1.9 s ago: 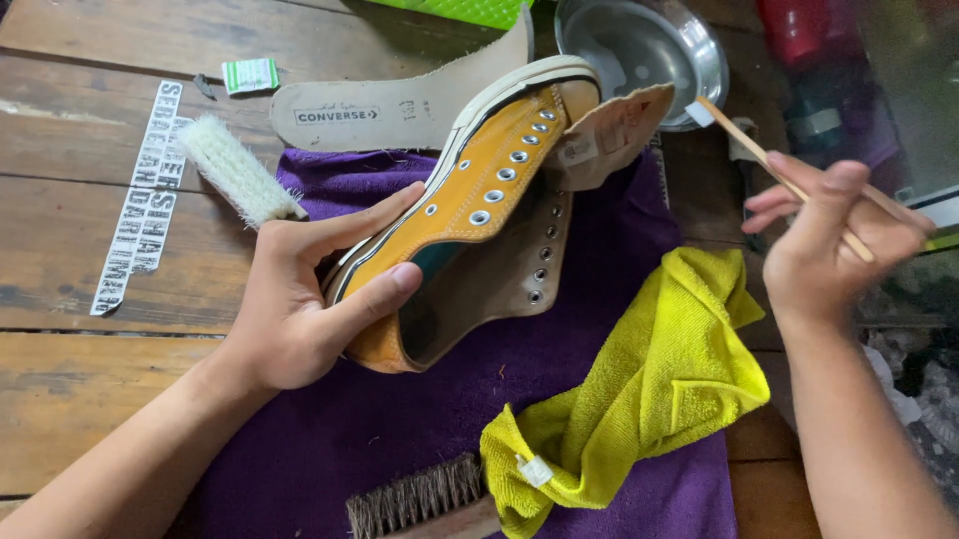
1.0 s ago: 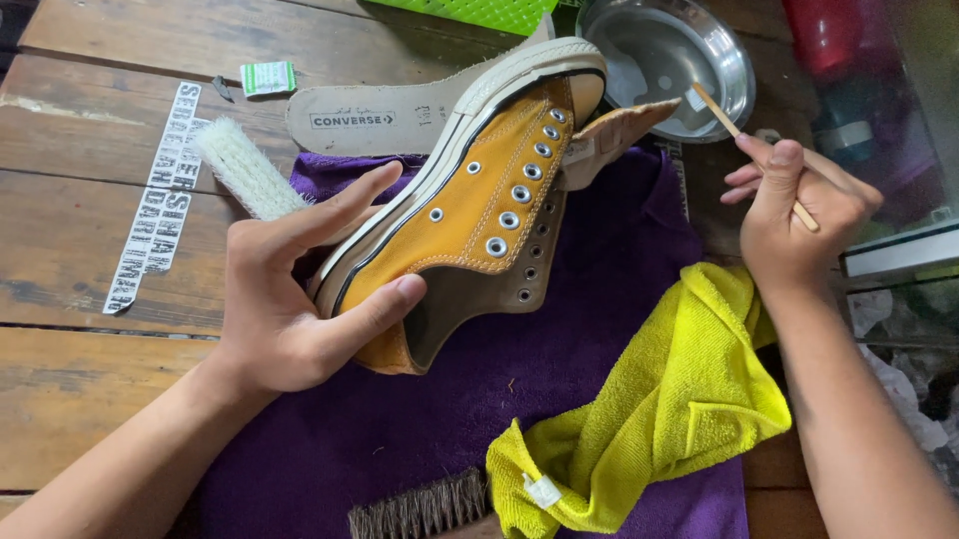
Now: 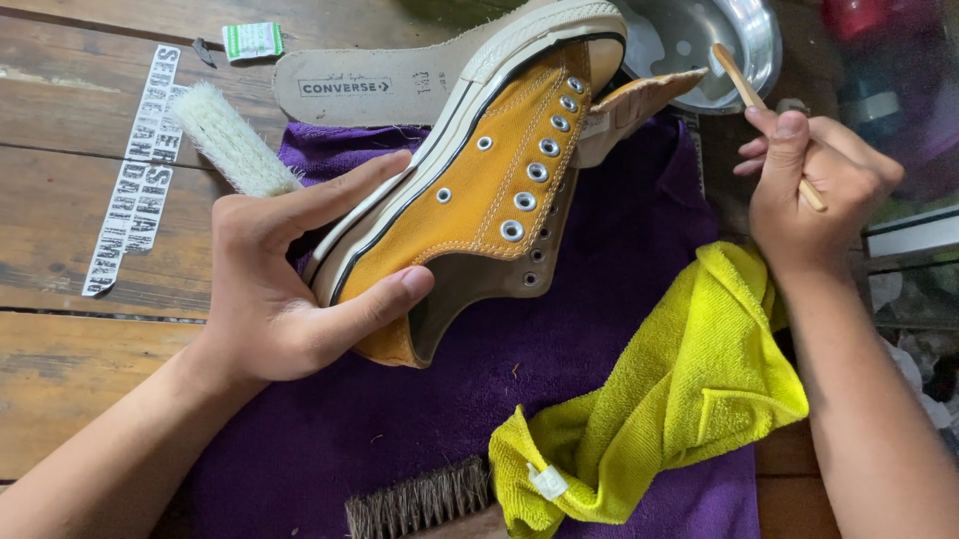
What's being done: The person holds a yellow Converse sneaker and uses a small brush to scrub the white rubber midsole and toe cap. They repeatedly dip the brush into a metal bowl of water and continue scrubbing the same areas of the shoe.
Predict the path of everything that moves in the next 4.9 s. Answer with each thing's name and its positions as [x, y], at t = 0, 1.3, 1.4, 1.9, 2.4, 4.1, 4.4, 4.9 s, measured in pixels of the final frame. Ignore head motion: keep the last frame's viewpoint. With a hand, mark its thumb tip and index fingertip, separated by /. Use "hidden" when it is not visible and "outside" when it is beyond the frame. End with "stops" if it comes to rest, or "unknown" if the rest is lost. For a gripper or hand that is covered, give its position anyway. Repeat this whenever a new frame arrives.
wooden toothbrush: [767, 126] [798, 137] [801, 138] [807, 144] [807, 144] [699, 268] [569, 340] [521, 336]
right hand: [793, 114]/[751, 112] [826, 120]/[785, 131] [830, 121]/[786, 126] [842, 121]/[795, 122] [839, 122]/[792, 124] [794, 338]/[752, 283] [563, 370]/[549, 308] [512, 426]/[509, 348]

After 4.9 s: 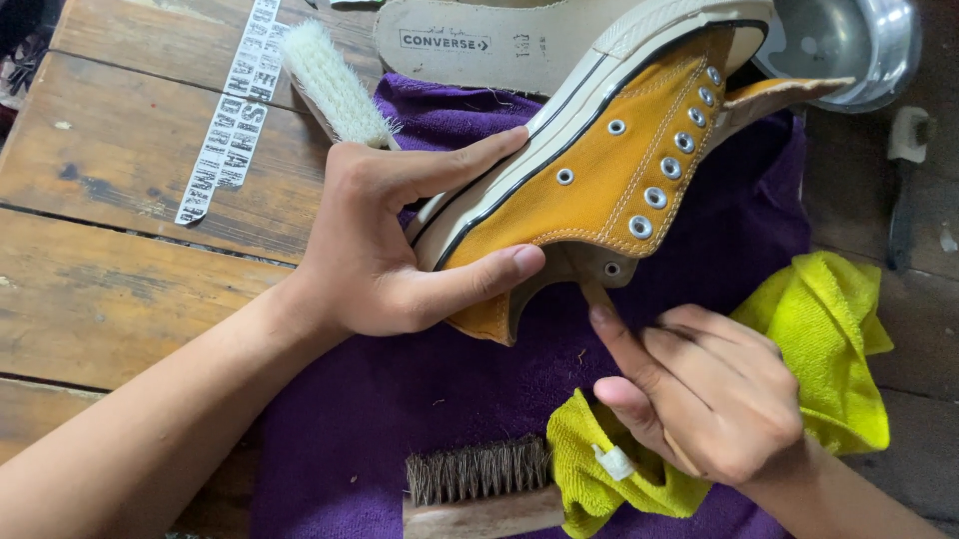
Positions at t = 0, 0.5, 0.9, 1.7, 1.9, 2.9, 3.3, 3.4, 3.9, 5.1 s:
wooden toothbrush: [611, 326] [580, 377] [611, 323] [572, 377] [607, 337] [592, 343] [573, 365] [567, 379] [568, 359] [580, 373]
left hand: [533, 260]/[522, 136] [542, 268]/[530, 142] [532, 257]/[523, 137] [530, 256]/[524, 142] [529, 257]/[524, 142] [530, 251]/[527, 139] [524, 247]/[520, 137] [522, 246]/[519, 137] [513, 234]/[514, 135] [532, 255]/[529, 142]
right hand: [593, 418]/[595, 337] [590, 446]/[571, 369] [604, 394]/[597, 329] [567, 476]/[563, 363] [582, 433]/[578, 335] [611, 437]/[589, 357] [572, 478]/[561, 377] [571, 488]/[558, 386] [569, 466]/[564, 375] [584, 461]/[579, 377]

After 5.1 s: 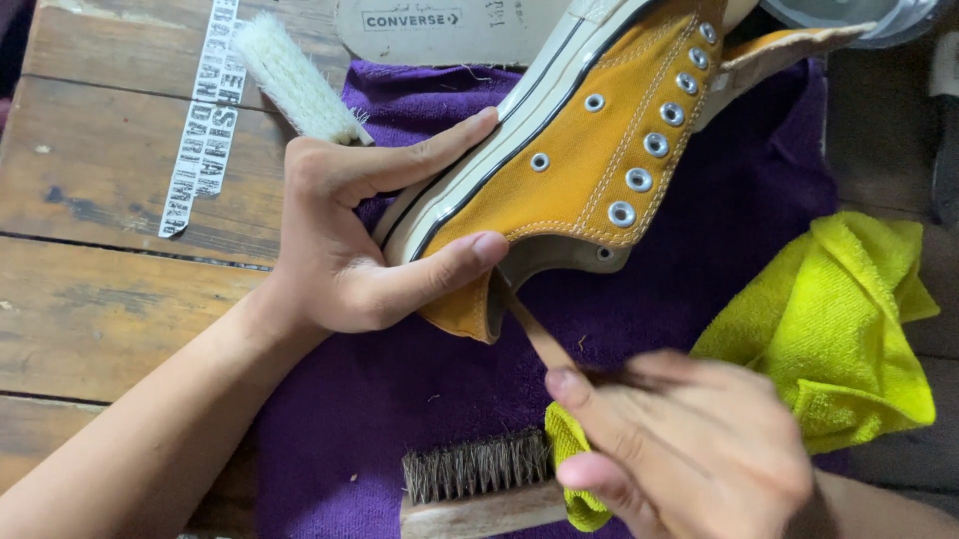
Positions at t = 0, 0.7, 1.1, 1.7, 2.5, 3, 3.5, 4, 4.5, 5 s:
yellow Converse sneaker: [581, 147] [580, 149] [583, 151] [588, 153] [598, 164] [591, 160] [594, 156] [601, 166] [594, 160] [599, 166]
wooden toothbrush: [563, 367] [581, 356] [567, 379] [552, 388] [550, 349] [542, 390] [568, 347] [542, 386] [543, 390] [553, 345]
left hand: [503, 243]/[493, 117] [502, 249]/[492, 118] [506, 255]/[496, 122] [508, 256]/[499, 123] [473, 196]/[503, 130] [454, 183]/[502, 128] [455, 179]/[502, 125] [465, 185]/[508, 132] stops
right hand: [569, 463]/[563, 370] [577, 509]/[579, 333] [570, 535]/[566, 361] [568, 453]/[554, 376] [528, 473]/[536, 337] outside/[545, 374] [540, 521]/[554, 339] [524, 492]/[539, 364] [575, 457]/[537, 372] [519, 516]/[543, 344]

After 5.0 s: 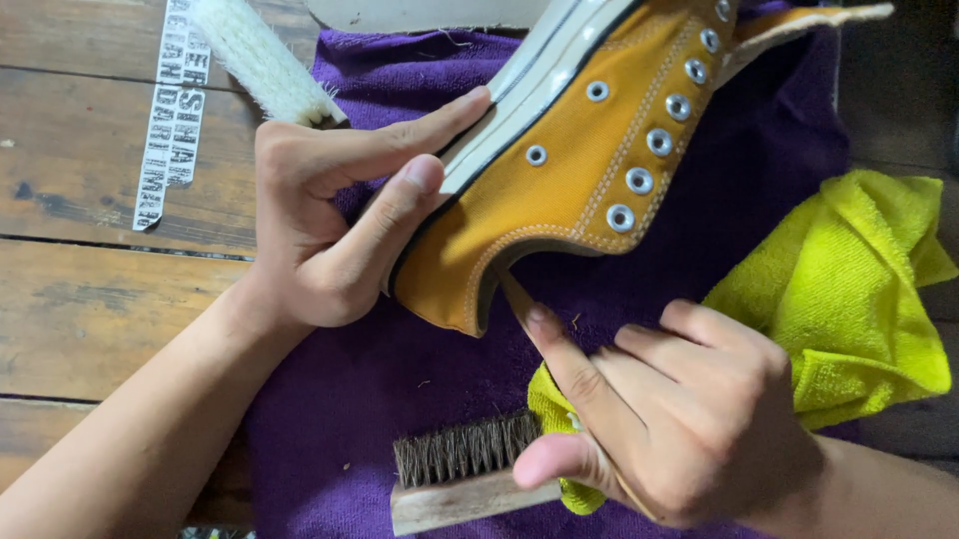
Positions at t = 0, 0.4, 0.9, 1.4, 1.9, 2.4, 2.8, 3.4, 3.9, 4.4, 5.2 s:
wooden toothbrush: [539, 329] [530, 384] [554, 325] [543, 361] [578, 338] [570, 352] [592, 312] [599, 334] [572, 355] [597, 340] [587, 334]
right hand: [506, 509]/[530, 328] [554, 450]/[526, 365] [511, 497]/[539, 328] [514, 514]/[537, 350] [520, 486]/[557, 340] [520, 461]/[550, 347] [532, 413]/[560, 305] [549, 393]/[577, 302] [531, 459]/[554, 352] [563, 385]/[571, 308] [541, 418]/[558, 331]

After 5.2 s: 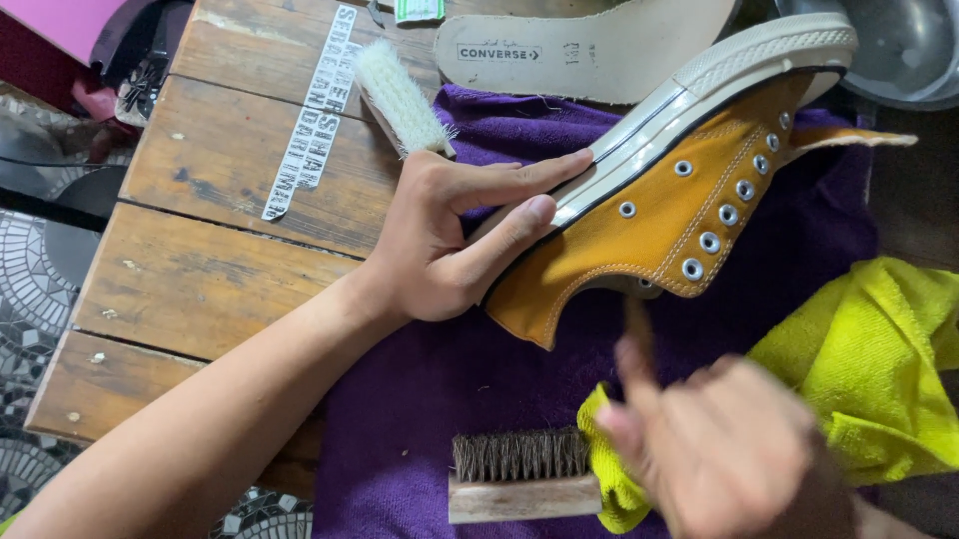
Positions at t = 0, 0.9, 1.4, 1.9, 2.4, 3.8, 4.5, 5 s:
wooden toothbrush: [644, 362] [683, 337] [645, 357] [667, 348] [667, 340] [685, 341] [634, 351] [632, 357]
left hand: [550, 203]/[587, 161] [550, 198]/[584, 154] [549, 195]/[584, 151] [555, 210]/[585, 155] [558, 205]/[579, 151] [575, 221]/[592, 147] stops
right hand: [598, 430]/[615, 357] [650, 373]/[656, 320] [612, 427]/[634, 346] [630, 374]/[652, 316] [633, 382]/[642, 313] [658, 355]/[660, 298] [610, 403]/[628, 335] [602, 389]/[622, 342]

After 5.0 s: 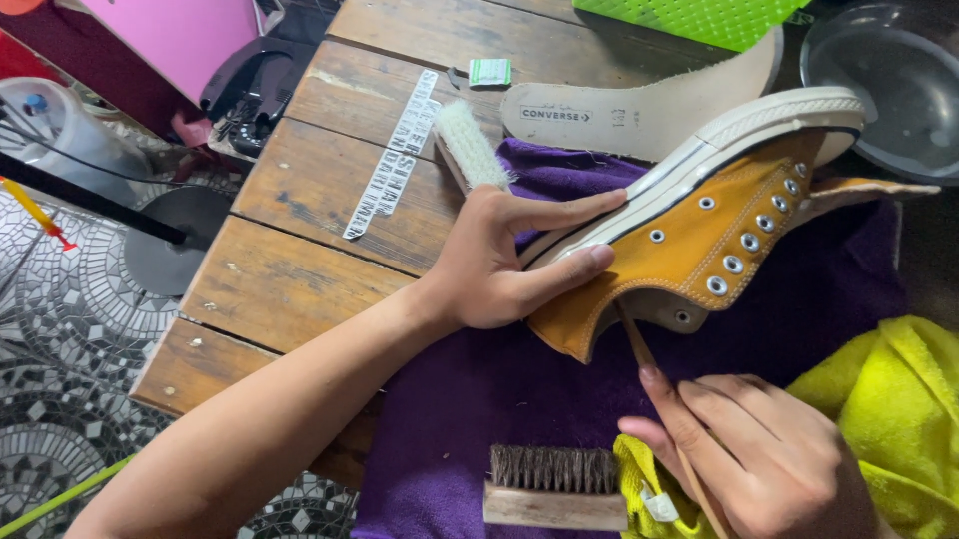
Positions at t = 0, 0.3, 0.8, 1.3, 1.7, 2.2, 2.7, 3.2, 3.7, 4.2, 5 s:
yellow Converse sneaker: [695, 225] [693, 224] [691, 223] [692, 231] [692, 228] [696, 233] [704, 244] [697, 234] [701, 236] [697, 231] [696, 222]
wooden toothbrush: [656, 386] [718, 355] [660, 379] [642, 396] [648, 385] [626, 416] [635, 417] [674, 374] [633, 418] [692, 384] [666, 369]
left hand: [609, 252]/[624, 193] [607, 250]/[623, 196] [604, 247]/[620, 197] [605, 255]/[624, 203] [603, 250]/[621, 204] [609, 256]/[629, 209] [610, 273]/[632, 214] [603, 265]/[625, 207] [608, 261]/[630, 208] [606, 252]/[629, 204] [604, 235]/[624, 196]
right hand: [626, 415]/[648, 371] [681, 363]/[697, 319] [637, 417]/[668, 411] [622, 430]/[640, 397] [622, 430]/[652, 413] [611, 459]/[632, 432] [619, 458]/[643, 435] [622, 415]/[668, 418] [610, 458]/[631, 429] [661, 418]/[670, 363] [621, 389]/[655, 357]

